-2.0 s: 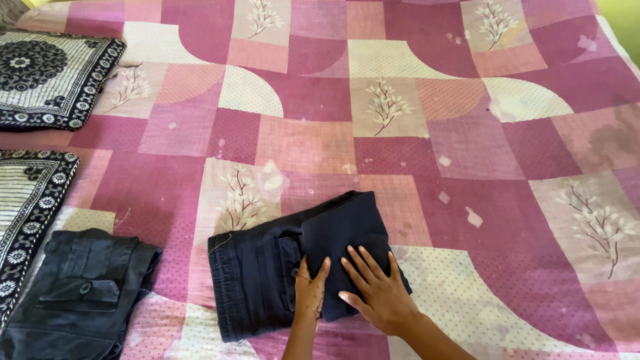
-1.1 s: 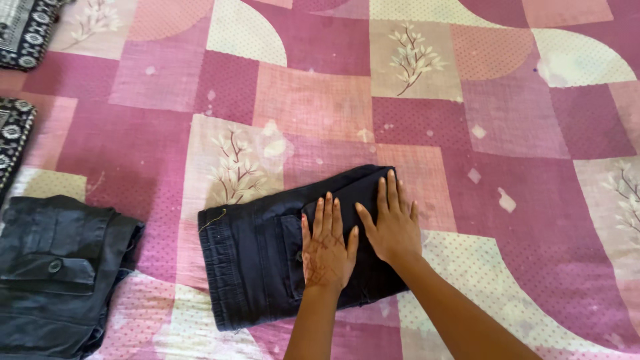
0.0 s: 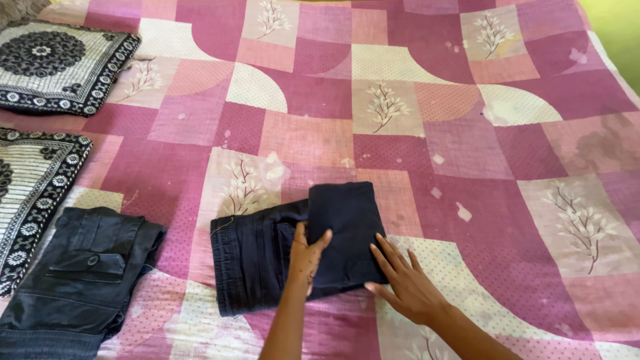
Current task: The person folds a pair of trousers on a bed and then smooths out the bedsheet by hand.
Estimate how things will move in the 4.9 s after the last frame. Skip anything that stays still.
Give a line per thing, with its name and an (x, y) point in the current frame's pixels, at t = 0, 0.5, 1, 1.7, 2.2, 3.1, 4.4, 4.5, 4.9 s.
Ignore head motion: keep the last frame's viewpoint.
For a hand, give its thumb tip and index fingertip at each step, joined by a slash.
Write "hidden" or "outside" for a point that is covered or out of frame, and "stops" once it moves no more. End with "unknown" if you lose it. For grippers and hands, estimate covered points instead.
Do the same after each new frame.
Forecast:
navy blue cargo trousers: (302, 247) (294, 248) (302, 244) (341, 242) (348, 234) (343, 226) (361, 246) (360, 248) (369, 245)
left hand: (331, 234)/(318, 222) (301, 249)/(275, 239) (240, 271)/(215, 265) (372, 252)/(337, 201) (344, 215)/(344, 200) (351, 230)/(343, 207) (330, 257)/(323, 260) (328, 268)/(314, 273) (351, 227)/(344, 203)
right hand: (368, 287)/(376, 245) (355, 291)/(363, 250) (322, 288)/(318, 260) (370, 329)/(357, 313) (354, 222)/(359, 202) (352, 235)/(358, 206) (398, 290)/(371, 254) (398, 298)/(369, 264) (390, 225)/(394, 207)

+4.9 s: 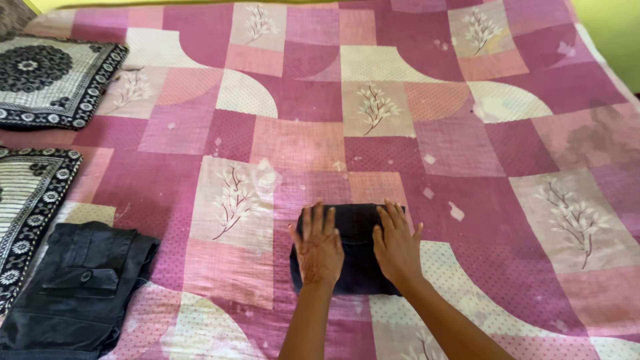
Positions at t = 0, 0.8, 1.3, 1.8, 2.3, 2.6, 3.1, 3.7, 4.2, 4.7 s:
navy blue cargo trousers: (353, 250) (349, 228) (353, 238) (353, 238) (353, 238) (355, 241) (355, 249) (356, 244) (360, 251) (356, 251)
left hand: (338, 231)/(330, 207) (348, 218)/(343, 205) (317, 219)/(295, 207) (303, 232)/(277, 215) (298, 258)/(269, 240) (367, 250)/(361, 219) (346, 286)/(331, 253) (349, 238)/(333, 215) (309, 210)/(302, 221) (310, 207)/(292, 206)
right hand: (377, 227)/(381, 209) (373, 211)/(379, 199) (418, 201)/(420, 197) (420, 210)/(427, 193) (428, 240)/(447, 215) (358, 252)/(364, 218) (390, 288)/(405, 244) (363, 240)/(365, 210) (399, 204)/(406, 216) (398, 207)/(408, 205)

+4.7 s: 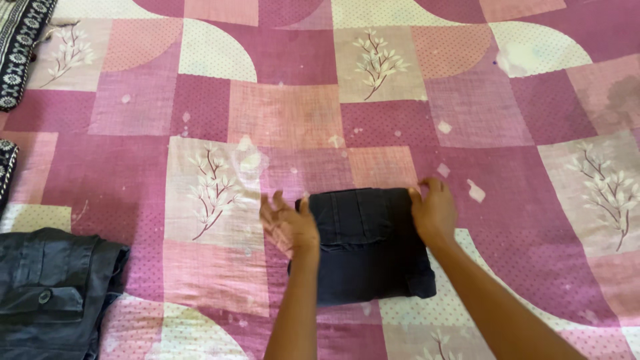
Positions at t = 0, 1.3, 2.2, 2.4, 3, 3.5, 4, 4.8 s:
navy blue cargo trousers: (362, 246) (367, 252) (366, 254) (366, 257) (361, 250) (366, 257) (375, 273) (204, 330)
left hand: (305, 195)/(284, 193) (337, 244)/(283, 232) (372, 306)/(362, 237) (367, 316)/(363, 241) (357, 211)/(345, 190) (343, 230)/(299, 213) (346, 246)/(319, 258) (140, 344)/(117, 309)
right hand: (409, 189)/(420, 185) (402, 232)/(425, 206) (387, 314)/(371, 244) (398, 321)/(375, 254) (362, 220)/(360, 193) (383, 231)/(418, 190) (407, 253)/(411, 256) (237, 282)/(265, 253)

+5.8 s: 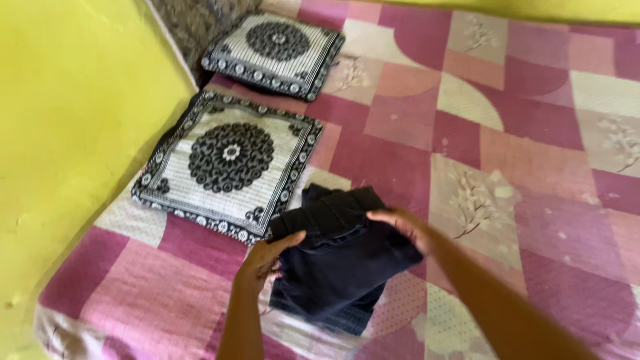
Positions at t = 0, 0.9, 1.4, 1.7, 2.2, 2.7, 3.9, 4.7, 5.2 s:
navy blue cargo trousers: (342, 248) (347, 256) (345, 263) (345, 264) (333, 254) (333, 254) (333, 254) hidden hidden
left hand: (301, 239)/(291, 240) (335, 235)/(301, 207) (350, 239)/(345, 214) (350, 239)/(345, 212) (384, 267)/(386, 237) (575, 348)/(529, 306) (586, 305)/(543, 266) outside outside
right hand: (370, 213)/(363, 226) (363, 222)/(399, 196) (352, 248)/(355, 226) (351, 250)/(354, 225) (400, 306)/(408, 276) outside outside outside outside

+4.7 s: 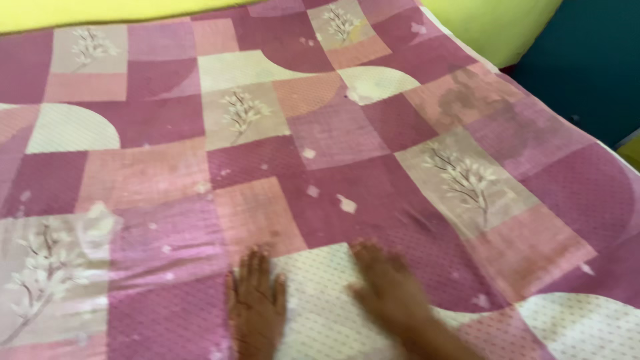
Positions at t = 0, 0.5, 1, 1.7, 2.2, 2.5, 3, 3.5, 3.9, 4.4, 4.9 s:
left hand: (279, 281)/(260, 254) (398, 285)/(359, 260) (567, 252)/(528, 217) outside/(636, 249) (444, 333)/(417, 300) (437, 340)/(408, 304) (440, 339)/(410, 303) (441, 336)/(412, 300) (592, 331)/(557, 293) outside outside
right hand: (353, 286)/(359, 245) (607, 256)/(607, 215) outside outside (494, 337)/(473, 307) (565, 312)/(553, 267) (591, 301)/(594, 257) outside (633, 316)/(634, 270) (624, 301)/(625, 259) (450, 341)/(460, 300)

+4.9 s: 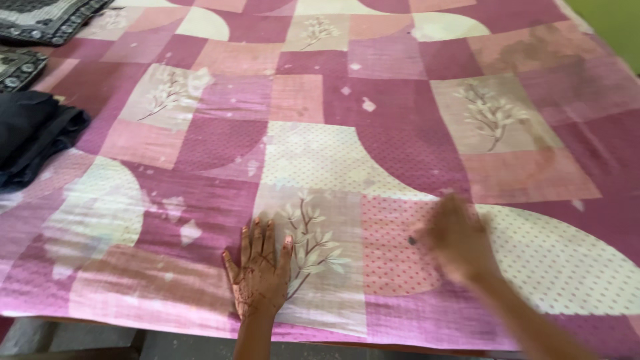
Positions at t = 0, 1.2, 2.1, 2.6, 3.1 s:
left hand: (290, 242)/(267, 218) (207, 241)/(184, 223) (131, 260)/(141, 251) (239, 226)/(235, 202) (57, 236)/(43, 215)
right hand: (419, 229)/(445, 208) (361, 201)/(360, 174) (147, 274)/(162, 257) (275, 226)/(277, 191) (293, 226)/(291, 198)

